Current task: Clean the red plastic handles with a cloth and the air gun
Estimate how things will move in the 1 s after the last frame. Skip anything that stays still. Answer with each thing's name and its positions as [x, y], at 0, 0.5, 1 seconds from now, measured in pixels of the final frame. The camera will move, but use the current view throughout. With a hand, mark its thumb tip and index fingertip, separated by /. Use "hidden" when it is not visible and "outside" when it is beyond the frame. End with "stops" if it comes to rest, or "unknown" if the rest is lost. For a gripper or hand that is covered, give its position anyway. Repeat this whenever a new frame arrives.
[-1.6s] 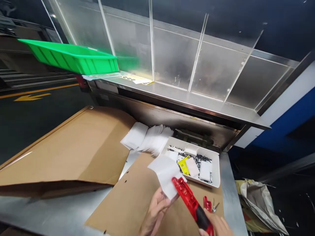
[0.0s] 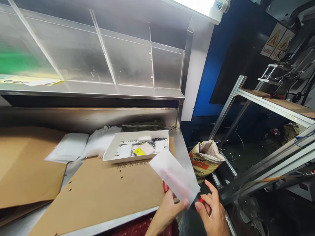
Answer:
red and black plastic handle: [187, 191] [187, 201] [186, 215]
white foam sleeve: [173, 176] [173, 189] hidden
left hand: [184, 199]/[185, 186] [178, 186]/[185, 183] unknown
right hand: [198, 202]/[205, 181] [187, 205]/[193, 186] [190, 199]/[189, 206]

